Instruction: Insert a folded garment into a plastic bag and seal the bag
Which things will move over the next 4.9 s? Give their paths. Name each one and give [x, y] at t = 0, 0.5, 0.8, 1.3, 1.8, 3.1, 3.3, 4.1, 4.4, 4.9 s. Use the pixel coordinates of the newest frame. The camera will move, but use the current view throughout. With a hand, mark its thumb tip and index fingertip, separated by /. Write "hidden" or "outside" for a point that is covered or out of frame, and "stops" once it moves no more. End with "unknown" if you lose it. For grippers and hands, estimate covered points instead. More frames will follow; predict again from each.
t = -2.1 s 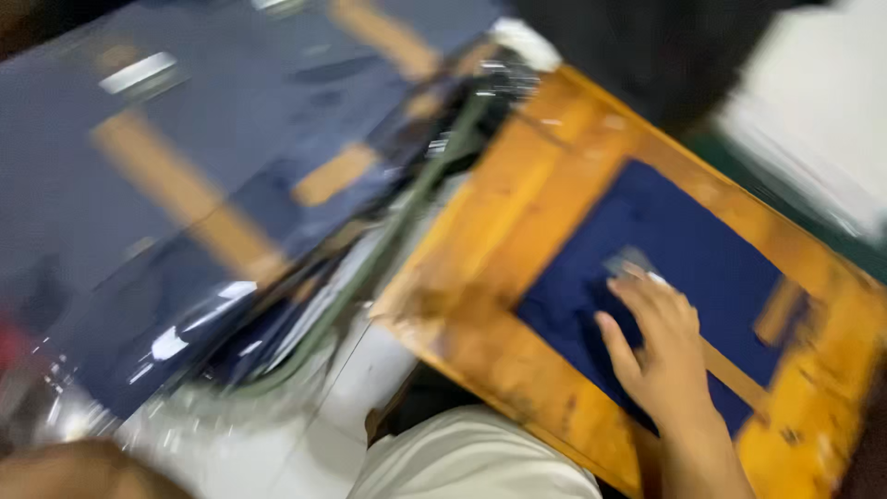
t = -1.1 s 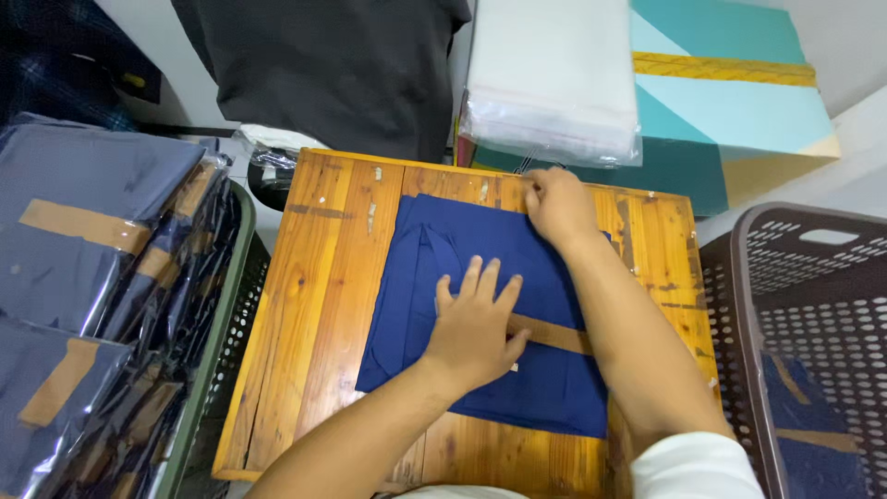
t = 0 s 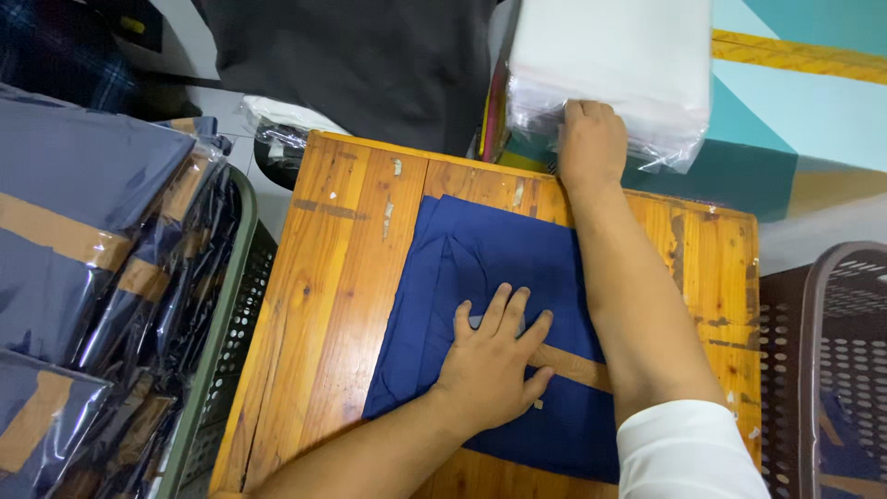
folded navy shirt with tan trim: [502, 333] [502, 333] [502, 333] [502, 333] [502, 333] [502, 333] [502, 333] [569, 366] [570, 387] [532, 375]
clear plastic bag: hidden hidden hidden hidden [607, 76] [550, 299] [482, 305] [482, 283] [466, 275] [558, 319]
left hand: [550, 372]/[548, 315] [549, 375]/[548, 315] [551, 373]/[548, 315] [550, 373]/[547, 315] [550, 374]/[547, 315] [413, 356]/[438, 342] [364, 384]/[373, 366] [402, 351]/[391, 326] [444, 373]/[437, 333] [494, 430]/[526, 404]
right hand: [567, 128]/[571, 118] [582, 116]/[582, 115] [554, 144]/[580, 98] [573, 139]/[570, 120] [591, 143]/[590, 150] [627, 380]/[635, 361] [612, 341]/[665, 294] [696, 414]/[744, 411] [660, 481]/[710, 471] [639, 476]/[658, 442]

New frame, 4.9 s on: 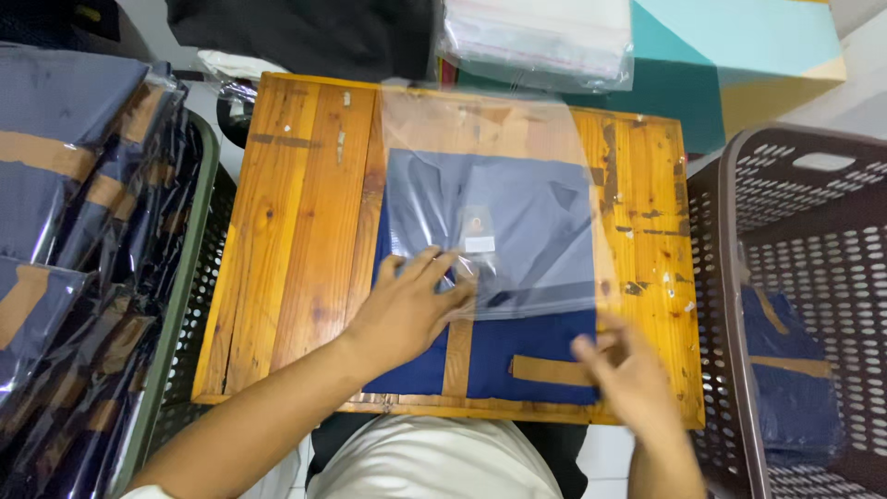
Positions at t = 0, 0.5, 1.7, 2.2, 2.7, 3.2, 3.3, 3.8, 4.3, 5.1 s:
folded navy shirt with tan trim: [485, 280] [482, 279] [482, 279] [482, 279] [482, 279] [482, 279] [482, 279] [482, 279] [491, 275] [541, 269]
clear plastic bag: [492, 205] [476, 206] [486, 262] [484, 266] [487, 220] [478, 202] [476, 200] [363, 204] [329, 204] [314, 191]
left hand: [446, 312]/[471, 283] [405, 298]/[403, 248] [392, 282]/[391, 248] [386, 281]/[389, 261] [385, 216]/[392, 201] [397, 238]/[372, 176] [389, 256]/[381, 205] [236, 237]/[265, 208] [205, 275]/[220, 231] [367, 236]/[386, 201]
right hand: [577, 341]/[597, 318] [558, 298]/[567, 283] [559, 294]/[574, 272] [563, 286]/[576, 272] [583, 225]/[585, 203] [546, 275]/[580, 233] [554, 269]/[575, 222] [572, 225]/[613, 201] [567, 220]/[580, 223] [639, 241]/[648, 206]

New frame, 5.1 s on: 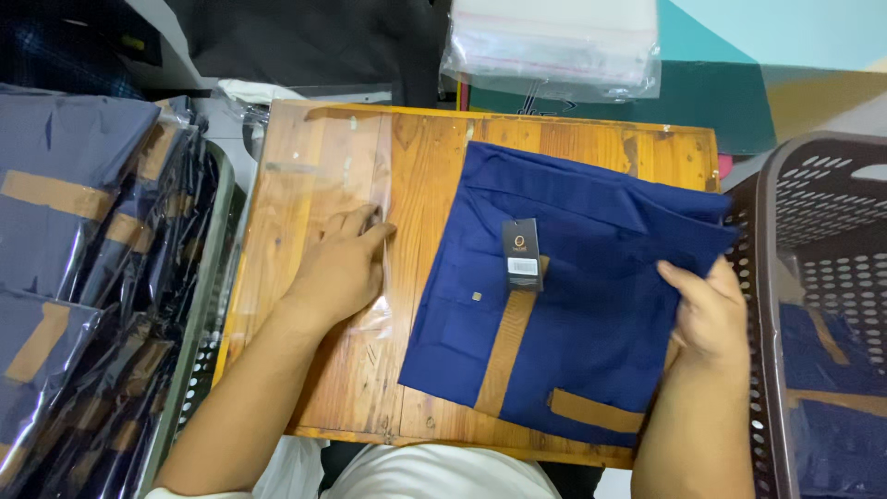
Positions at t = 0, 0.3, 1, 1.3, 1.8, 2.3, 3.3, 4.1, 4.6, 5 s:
folded navy shirt with tan trim: [554, 294] [570, 297] [594, 315] [548, 299] [533, 300] [529, 298] [564, 285] [611, 292] [588, 296] [565, 329]
clear plastic bag: [316, 222] [329, 239] [385, 223] [394, 230] [378, 235] [378, 235] [386, 235] [426, 212] [409, 173] [413, 164]
left hand: [370, 264]/[390, 228] [421, 262]/[449, 226] [451, 252]/[462, 246] [442, 259]/[475, 241] [476, 279]/[458, 225] [522, 343]/[498, 237] [428, 344]/[437, 300] [447, 321]/[421, 286] [401, 246]/[409, 239] [402, 256]/[419, 239]
right hand: [661, 268]/[672, 228] [684, 288]/[708, 235] [697, 312]/[706, 290] [645, 250]/[658, 214] [602, 258]/[673, 184] [505, 279]/[531, 268] [579, 263]/[580, 254] [635, 295]/[630, 276] [616, 304]/[606, 283] [593, 341]/[581, 310]

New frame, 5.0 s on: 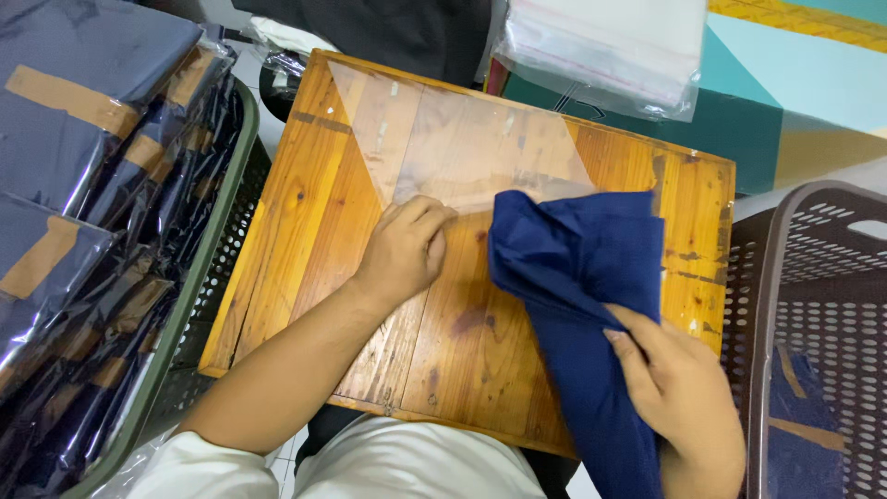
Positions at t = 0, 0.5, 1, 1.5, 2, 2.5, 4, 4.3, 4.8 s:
folded navy shirt with tan trim: [589, 326] [552, 319] [526, 303] [521, 289] [498, 288] [488, 265] [497, 254] [493, 261] [506, 261]
clear plastic bag: [457, 141] [463, 141] [465, 146] [458, 136] [472, 142] [466, 162] [514, 187] stops
left hand: [434, 231]/[455, 217] [448, 233]/[467, 196] [453, 234]/[481, 205] [446, 234]/[482, 221] [481, 227]/[496, 211] [514, 317]/[542, 316] [413, 210]/[495, 214] [431, 215]/[500, 214] [436, 228]/[490, 230]
right hand: [614, 341]/[605, 310] [564, 326]/[554, 296] [547, 295]/[522, 241] [558, 260]/[542, 208] [515, 259]/[502, 209] [525, 248]/[535, 200] [518, 232]/[542, 192] [526, 228]/[538, 175] [570, 217]/[561, 166]

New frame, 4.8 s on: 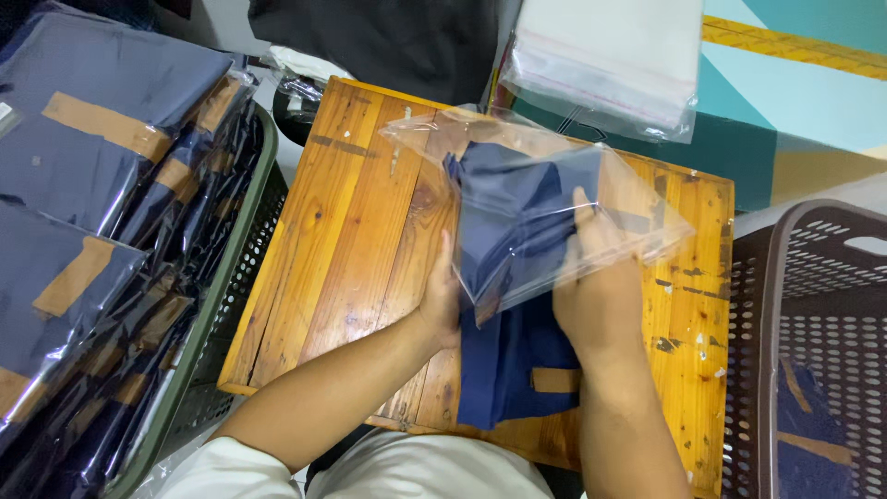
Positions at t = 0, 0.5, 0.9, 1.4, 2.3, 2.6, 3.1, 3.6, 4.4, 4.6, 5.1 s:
folded navy shirt with tan trim: [518, 277] [522, 281] [513, 282] [502, 280] [510, 282] [511, 281] [513, 283] [508, 290] [511, 309] [510, 319] [507, 330]
clear plastic bag: [529, 205] [527, 196] [523, 194] [511, 194] [517, 188] [526, 198] [531, 208] [529, 208] [527, 225] [530, 231] [523, 258]
left hand: [449, 245]/[500, 248] [467, 227]/[473, 232] [479, 239]/[465, 239] [430, 234]/[436, 217] [438, 220]/[433, 189] [445, 219]/[450, 187] [452, 228]/[445, 187] [450, 231]/[432, 196] [436, 246]/[429, 241] [440, 273]/[434, 243] [421, 303]/[417, 271]
right hand: [580, 236]/[572, 188] [599, 251]/[600, 211] [577, 265]/[592, 221] [573, 259]/[572, 218] [601, 200]/[602, 206] [612, 250]/[616, 220] [602, 245]/[604, 218] [599, 236]/[610, 248] [592, 270]/[600, 290] [580, 299]/[602, 304] [584, 335]/[612, 318]

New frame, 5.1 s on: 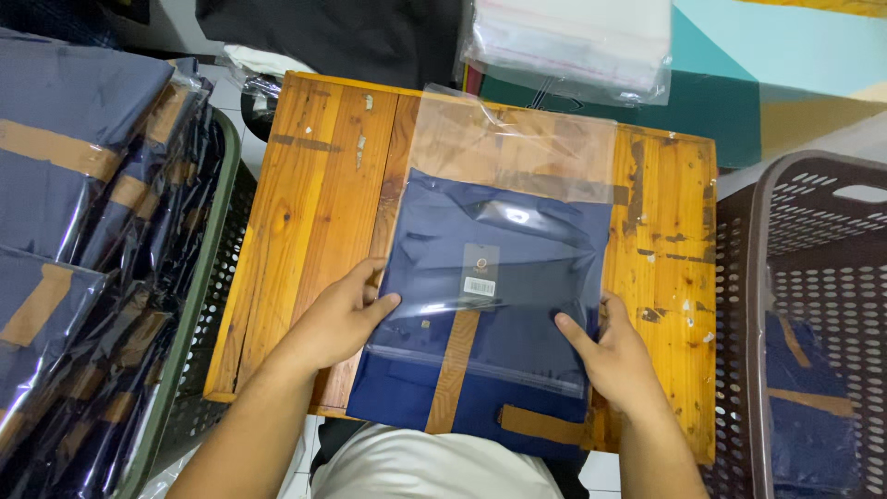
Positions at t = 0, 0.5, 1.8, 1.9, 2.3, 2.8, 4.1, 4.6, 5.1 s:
folded navy shirt with tan trim: [485, 316] [484, 327] [504, 209] [505, 206] stops
clear plastic bag: [496, 243] [491, 285] [507, 172] [509, 164] [510, 167] stops
left hand: [396, 298]/[391, 265] [383, 351]/[384, 314] [409, 253]/[404, 208] [402, 259]/[411, 235] [410, 257]/[409, 225] [407, 246]/[414, 240] [417, 293]/[392, 260] [427, 302]/[447, 287] [431, 275]/[457, 252]
right hand: [561, 315]/[593, 294] [561, 368]/[589, 331] [536, 277]/[623, 201] [543, 302]/[624, 218] [569, 289]/[592, 273] [557, 305]/[578, 280] [529, 336]/[556, 304] [470, 334]/[476, 277] [436, 312]/[442, 268]

